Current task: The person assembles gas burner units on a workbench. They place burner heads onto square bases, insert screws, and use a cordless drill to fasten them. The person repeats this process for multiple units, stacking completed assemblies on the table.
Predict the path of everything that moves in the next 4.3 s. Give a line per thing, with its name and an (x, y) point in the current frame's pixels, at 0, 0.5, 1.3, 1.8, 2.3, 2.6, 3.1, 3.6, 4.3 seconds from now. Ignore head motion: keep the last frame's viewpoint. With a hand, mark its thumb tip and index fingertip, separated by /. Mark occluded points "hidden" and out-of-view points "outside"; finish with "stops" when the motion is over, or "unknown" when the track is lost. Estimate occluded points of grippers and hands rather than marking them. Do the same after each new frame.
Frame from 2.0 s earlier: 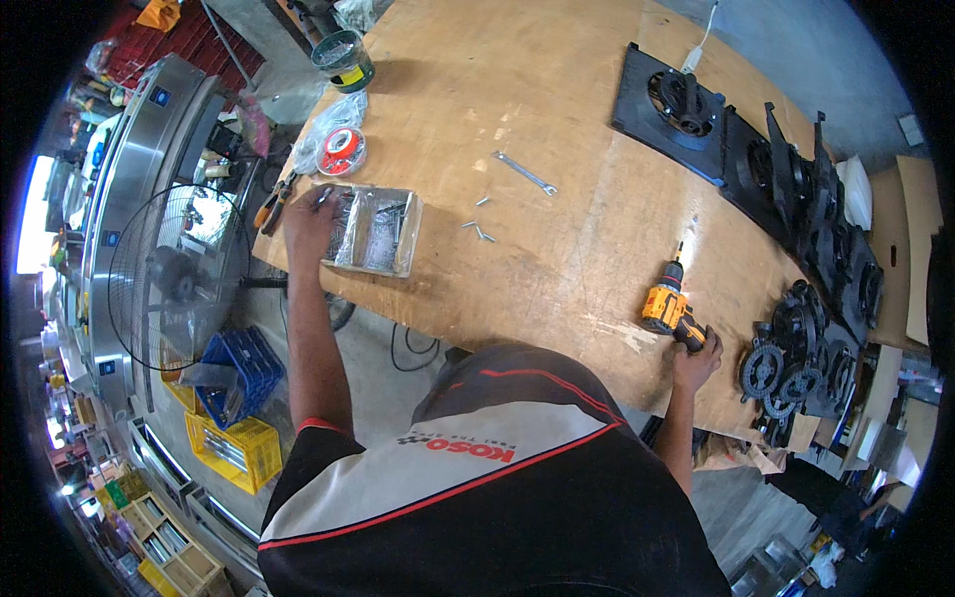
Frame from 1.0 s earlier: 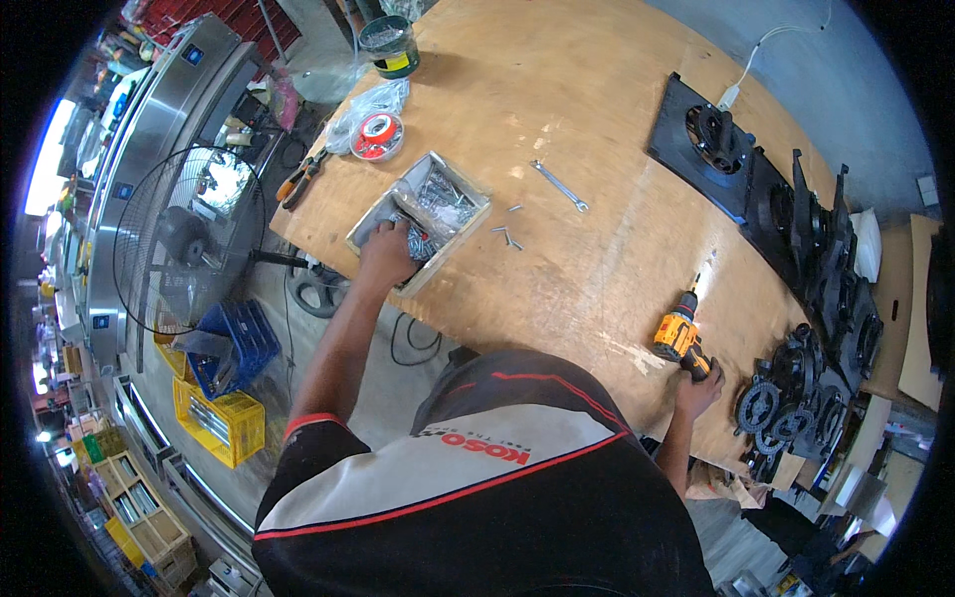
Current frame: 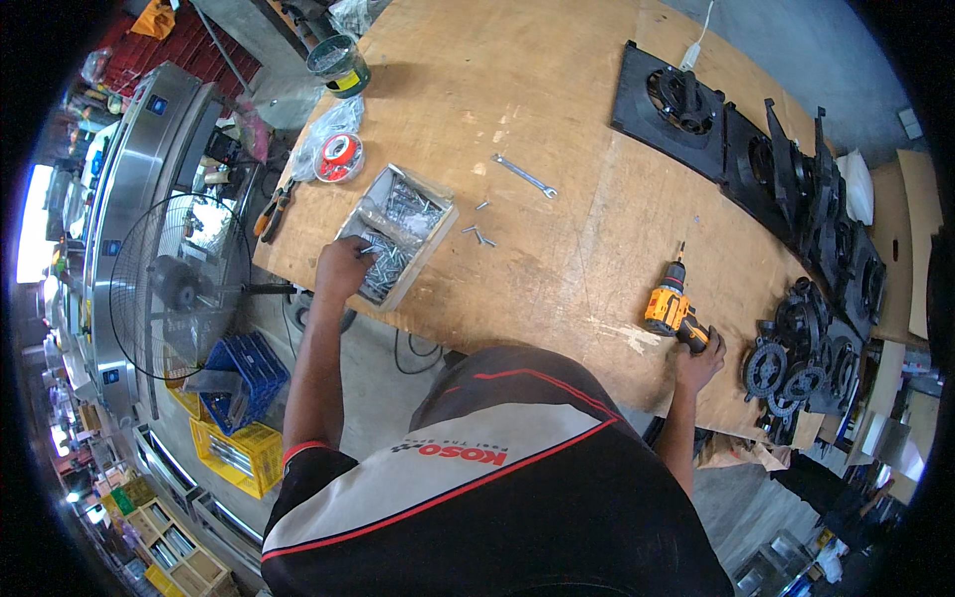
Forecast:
black square burner base: hidden hidden hidden (675, 441) (675, 441) (675, 441) (674, 440) (692, 465) (681, 492)
small silver screws: (367, 249) (428, 236) (461, 220) hidden hidden hidden hidden hidden hidden
left hand: (374, 259)/(366, 244) (433, 242)/(429, 224) (466, 240)/(472, 225) (565, 314)/(574, 299) (696, 430)/(708, 422) (690, 407)/(715, 395) (696, 407)/(721, 395) (687, 426)/(707, 413) (669, 326)/(683, 311)
right hand: (687, 349)/(714, 327) (686, 347)/(712, 327) (685, 348)/(711, 328) (689, 376)/(720, 362) (637, 451)/(635, 451) (649, 436)/(652, 437) (654, 432)/(656, 431) (694, 480)/(693, 483) (707, 525)/(711, 518)

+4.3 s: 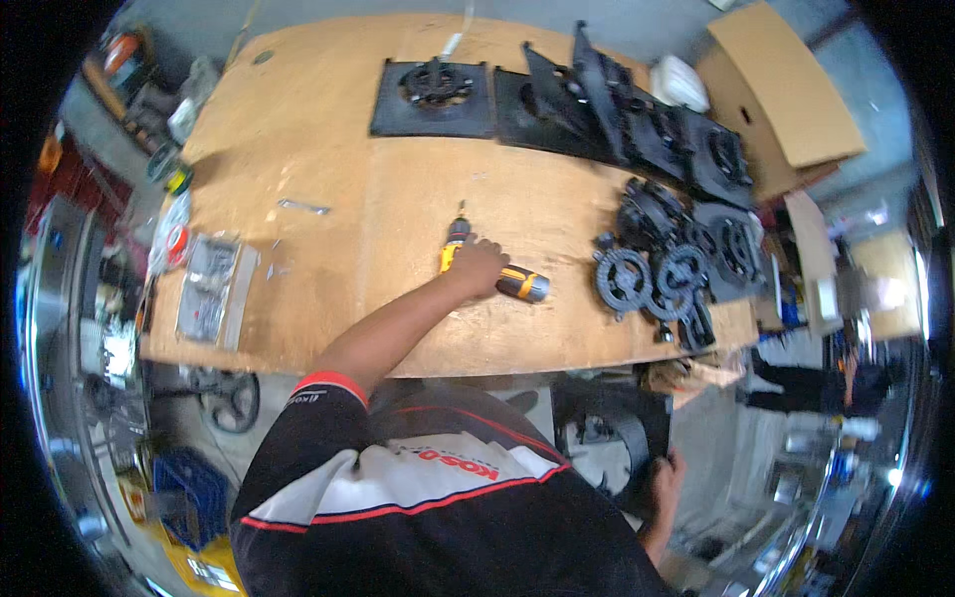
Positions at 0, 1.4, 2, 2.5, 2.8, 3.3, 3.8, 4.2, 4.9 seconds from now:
orange and black cordless drill: (466, 264) (301, 254) (292, 257) stops
black square burner base: (612, 445) (428, 244) (447, 264) stops
round black burner head: (622, 279) (622, 279) (622, 279) (622, 279) (616, 281) (576, 299) (514, 235) (451, 247) (450, 251)
left hand: (490, 286)/(500, 266) (316, 269)/(333, 254) (311, 288)/(328, 268) (395, 318)/(397, 297) (387, 318)/(386, 297) (516, 323)/(545, 282) (497, 250)/(492, 237) (426, 255)/(428, 256) (410, 260)/(397, 246)
right hand: (656, 464)/(658, 455) (384, 225)/(388, 224) (413, 259)/(402, 246) (662, 295)/(673, 287) (617, 292)/(633, 296) (591, 309)/(591, 313) (546, 245)/(542, 231) (458, 264)/(470, 243) (454, 271)/(470, 237)

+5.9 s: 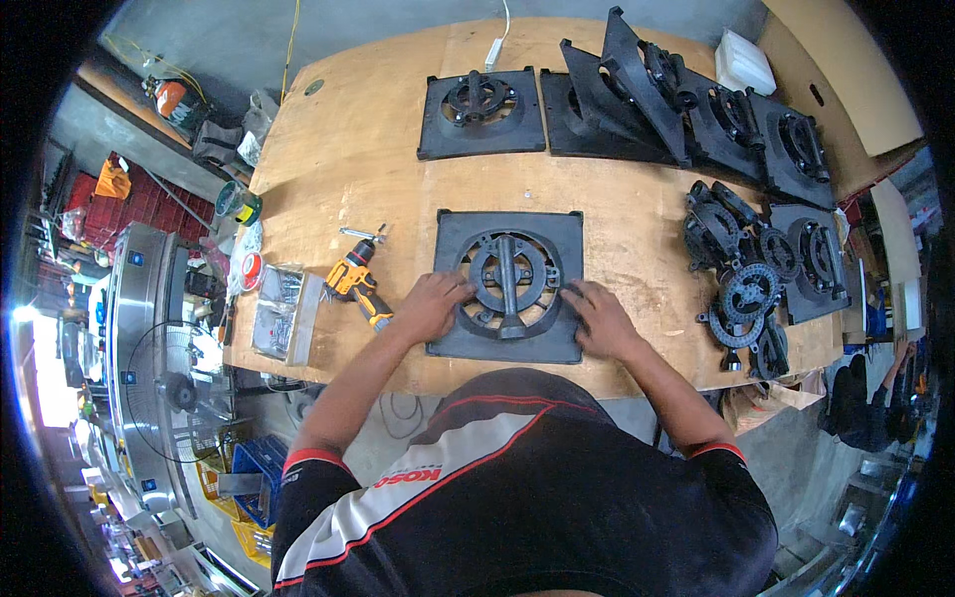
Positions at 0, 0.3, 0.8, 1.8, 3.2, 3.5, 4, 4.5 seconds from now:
black square burner base: (507, 285) (504, 282) (514, 273) (515, 287) (508, 295) (508, 296) (499, 303) (448, 270)
round black burner head: (507, 272) (504, 271) (510, 271) (500, 285) (473, 275) stops
left hand: (454, 314)/(473, 281) (478, 344)/(491, 288) (498, 333)/(506, 274) (497, 233)/(490, 226) (435, 274)/(434, 261) (449, 272)/(446, 260) (410, 278)/(424, 280) (362, 247)/(371, 259)
right hand: (582, 333)/(566, 292) (548, 351)/(541, 298) (582, 328)/(573, 319) (577, 203)/(584, 198) (581, 223)/(584, 212) (589, 233)/(595, 209) (574, 272)/(570, 259) (523, 225)/(517, 200)

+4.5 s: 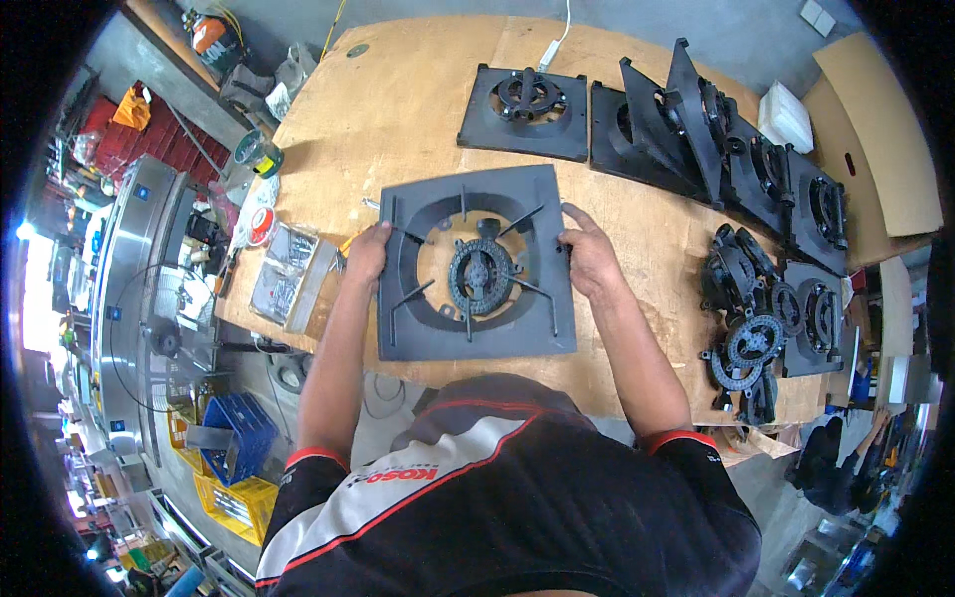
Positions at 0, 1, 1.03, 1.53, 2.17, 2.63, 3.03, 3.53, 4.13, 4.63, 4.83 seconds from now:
orange and black cordless drill: (349, 246) (349, 246) (349, 246) (349, 246) (365, 259) stops
black square burner base: (473, 264) (496, 288) (499, 288) (504, 273) (508, 265) (525, 262) (521, 263) (487, 258) stops
small silver screw: hidden hidden hidden hidden hidden hidden hidden hidden (397, 281) (432, 283) (447, 284)
left hand: (387, 224)/(393, 237) (428, 233)/(429, 249) (429, 231)/(430, 248) (450, 261)/(468, 258) (393, 237)/(388, 233) (354, 268)/(351, 266) (371, 273)/(372, 274) (357, 266)/(353, 260) (392, 279)/(401, 272) (369, 278)/(370, 265) (380, 308)/(376, 278)
right hand: (560, 235)/(556, 209) (568, 271)/(581, 246) (569, 271)/(582, 246) (565, 269)/(587, 246) (559, 284)/(587, 264) (577, 275)/(603, 257) (553, 270)/(575, 249) (462, 265)/(467, 244) (404, 290)/(398, 274) (426, 290)/(424, 274) (445, 288)/(447, 279)

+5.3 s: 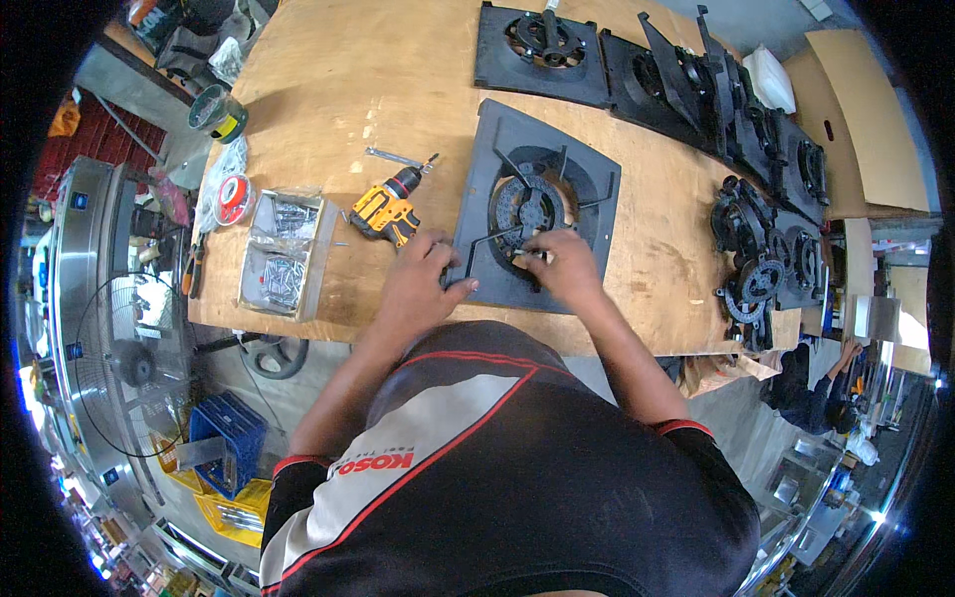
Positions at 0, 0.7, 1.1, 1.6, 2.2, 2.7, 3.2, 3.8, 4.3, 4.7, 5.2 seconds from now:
left hand: (469, 283)/(457, 255) (462, 278)/(449, 266) (457, 272)/(444, 260) (447, 267)/(432, 255) (468, 239)/(449, 216) (462, 240)/(471, 238) (461, 246)/(472, 247) (456, 271)/(474, 241) (454, 290)/(468, 250) (454, 294)/(465, 254) (463, 295)/(472, 255)
right hand: (523, 259)/(527, 246) (504, 258)/(510, 248) (507, 258)/(509, 250) (527, 257)/(531, 248) (529, 262)/(524, 243) (506, 259)/(511, 249) (510, 256)/(511, 247) (507, 255)/(509, 249) (506, 266)/(509, 257) stops

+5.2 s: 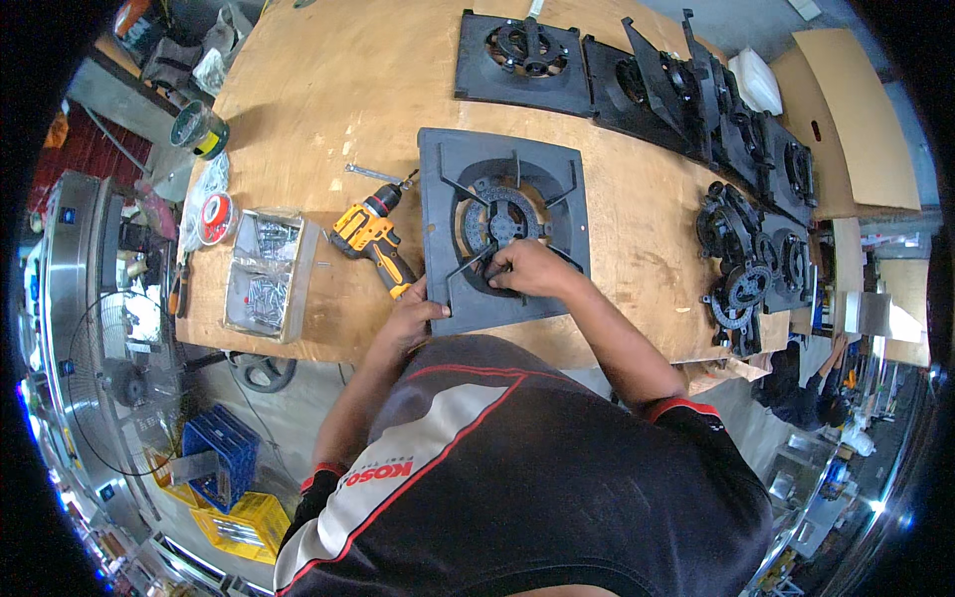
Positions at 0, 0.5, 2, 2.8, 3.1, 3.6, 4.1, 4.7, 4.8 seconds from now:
black square burner base: (501, 227) (501, 225) (495, 226) (495, 227) (493, 232) (486, 229) (486, 229) (476, 236) (473, 234)
left hand: (446, 313)/(454, 271) (441, 309)/(452, 266) (441, 305)/(445, 257) (450, 217)/(460, 203) (441, 219)/(451, 209) (436, 221)/(446, 206) (410, 204)/(430, 206) (422, 219)/(419, 212) (393, 209)/(388, 203)
right hand: (495, 284)/(494, 274) (493, 279)/(489, 271) (465, 298)/(468, 273) (499, 315)/(497, 299) (540, 331)/(540, 320) (476, 182)/(473, 174) (529, 182)/(525, 172) (565, 239)/(562, 228) (551, 237)/(549, 224)

